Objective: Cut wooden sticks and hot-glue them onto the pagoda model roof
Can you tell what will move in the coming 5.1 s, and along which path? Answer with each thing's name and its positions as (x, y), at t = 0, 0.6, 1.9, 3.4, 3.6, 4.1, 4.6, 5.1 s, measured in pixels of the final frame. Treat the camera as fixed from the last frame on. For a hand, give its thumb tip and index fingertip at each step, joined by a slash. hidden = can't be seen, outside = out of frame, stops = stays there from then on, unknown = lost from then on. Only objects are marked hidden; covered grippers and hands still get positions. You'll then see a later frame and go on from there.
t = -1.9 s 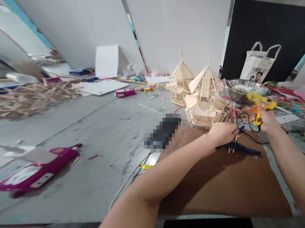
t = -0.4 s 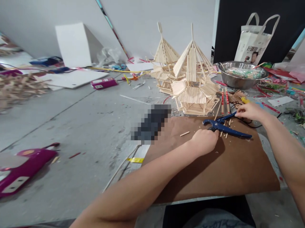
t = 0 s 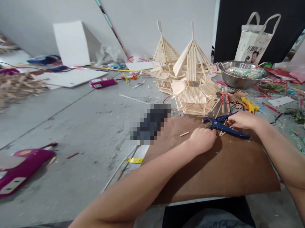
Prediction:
thin wooden stick: hidden (234, 122) (186, 83) (186, 75) stops
left hand: (215, 136)/(213, 137) (218, 135)/(214, 137) (184, 88)/(189, 92) (186, 86)/(191, 85) (187, 86)/(190, 84) (187, 86)/(190, 85) (187, 85)/(191, 85) (186, 83)/(190, 86)
right hand: (234, 126)/(232, 127) (244, 122)/(244, 123) (224, 109)/(223, 110) (223, 113)/(222, 115) stops

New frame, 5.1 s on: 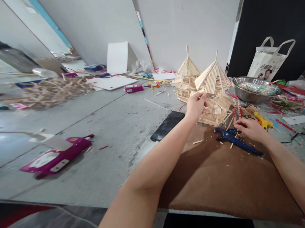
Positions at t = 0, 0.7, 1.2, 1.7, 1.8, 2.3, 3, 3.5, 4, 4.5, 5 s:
blue cutting pliers: (233, 137) (233, 137) (233, 137) (233, 137) (233, 137) (233, 137) (233, 137) (233, 137) (233, 137) (233, 137) (247, 117)
thin wooden stick: (205, 88) (206, 88) (219, 95) (239, 114) (239, 115) (239, 118) (238, 119) (237, 120) (234, 122) (232, 110) (232, 108)
left hand: (205, 95)/(208, 98) (205, 94)/(208, 97) (217, 102)/(219, 107) (234, 121)/(235, 127) (235, 122)/(235, 127) (235, 124)/(233, 130) (236, 124)/(233, 130) (235, 125)/(235, 130) (234, 124)/(231, 133) (230, 113)/(229, 121) (230, 113)/(231, 118)
right hand: (235, 126)/(234, 128) (235, 126)/(234, 129) (236, 122)/(236, 124) (245, 113)/(244, 103) (244, 114)/(242, 105) (243, 116)/(243, 111) (241, 116)/(245, 113) (240, 118)/(245, 115) (234, 123)/(237, 121) (241, 147)/(242, 145) (254, 125)/(258, 124)

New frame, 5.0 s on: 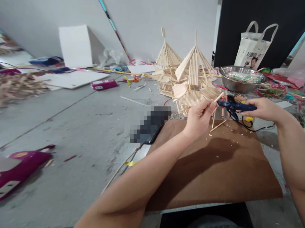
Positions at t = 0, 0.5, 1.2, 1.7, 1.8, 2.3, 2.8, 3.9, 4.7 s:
blue cutting pliers: (235, 107) (237, 94) (230, 100) (221, 108) (221, 109) (220, 110) (220, 110) (221, 112) (222, 113)
thin wooden stick: (217, 99) (221, 109) (212, 99) (217, 102) (217, 102) (217, 103) (217, 104) (218, 106) (220, 108)
left hand: (215, 104)/(217, 110) (222, 111)/(220, 118) (212, 103)/(212, 111) (215, 107)/(212, 115) (215, 107)/(213, 115) (213, 109)/(215, 115) (212, 110)/(212, 113) (220, 110)/(214, 118) (217, 111)/(215, 119)
right hand: (241, 115)/(245, 113) (233, 109)/(230, 105) (230, 115)/(227, 103) (226, 120)/(221, 106) (226, 120)/(221, 107) (225, 122)/(222, 114) (226, 122)/(224, 118) (225, 122)/(220, 110) (225, 123)/(222, 115)

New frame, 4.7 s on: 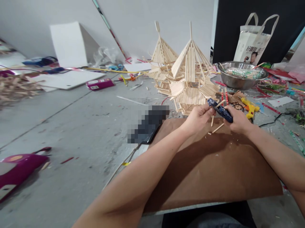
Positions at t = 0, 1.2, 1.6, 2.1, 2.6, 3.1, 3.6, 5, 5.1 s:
blue cutting pliers: (221, 111) (236, 124) (235, 126) (234, 117) (232, 124) stops
thin wooden stick: (218, 105) (222, 125) (220, 121) (214, 103) (182, 76) (184, 74) stops
left hand: (216, 109)/(214, 116) (215, 125)/(216, 125) (214, 127)/(216, 128) (212, 106)/(216, 110) (180, 80)/(180, 86) (184, 81)/(184, 84) stops
right hand: (224, 121)/(221, 112) (236, 133)/(241, 137) (232, 134)/(239, 135) (229, 124)/(237, 123) (228, 112)/(231, 108) (203, 71)/(203, 70) (196, 73)/(180, 60) (195, 79)/(177, 65) (195, 80)/(177, 65)

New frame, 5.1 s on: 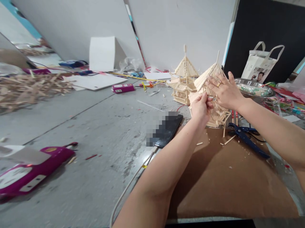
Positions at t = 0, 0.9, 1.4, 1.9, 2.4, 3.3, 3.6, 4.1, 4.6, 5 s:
blue cutting pliers: (244, 136) (244, 136) (244, 136) (247, 136) (251, 118) (255, 118) (257, 118) (247, 126) stops
thin wooden stick: (207, 90) (207, 90) (242, 101) (241, 113) (239, 116) (245, 125) (237, 118) (239, 121) stops
left hand: (206, 93)/(207, 96) (207, 93)/(208, 97) (233, 109)/(233, 112) (236, 121)/(239, 124) (235, 120)/(233, 126) (240, 127)/(237, 133) (233, 122)/(232, 125) (232, 124)/(233, 126) stops
right hand: (215, 95)/(202, 81) (215, 95)/(202, 81) (242, 98)/(237, 89) (241, 135)/(250, 137) (252, 129)/(255, 124) unknown

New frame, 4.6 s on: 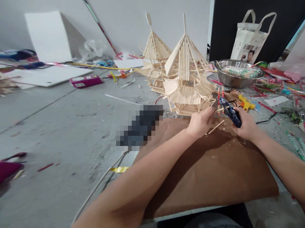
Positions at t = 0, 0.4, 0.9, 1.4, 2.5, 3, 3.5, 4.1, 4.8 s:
blue cutting pliers: (231, 113) (231, 113) (232, 113) (228, 114) (226, 115) (225, 119) (224, 119) (222, 121) (220, 125)
thin wooden stick: (221, 110) (221, 109) (221, 110) (217, 110) (171, 73) (175, 72) (177, 67) stops
left hand: (214, 113)/(215, 115) (213, 113)/(215, 115) (213, 114)/(214, 116) (217, 113)/(214, 114) (177, 74)/(176, 74) (174, 79)/(176, 80) (177, 75)/(177, 79) (179, 74)/(178, 78) (182, 73)/(179, 80)
right hand: (231, 124)/(230, 111) (231, 124)/(229, 111) (231, 124)/(230, 112) (229, 125)/(228, 116) (229, 124)/(229, 113) (228, 125)/(227, 115) (228, 127)/(226, 115) (228, 128)/(225, 116) (219, 133)/(221, 118)

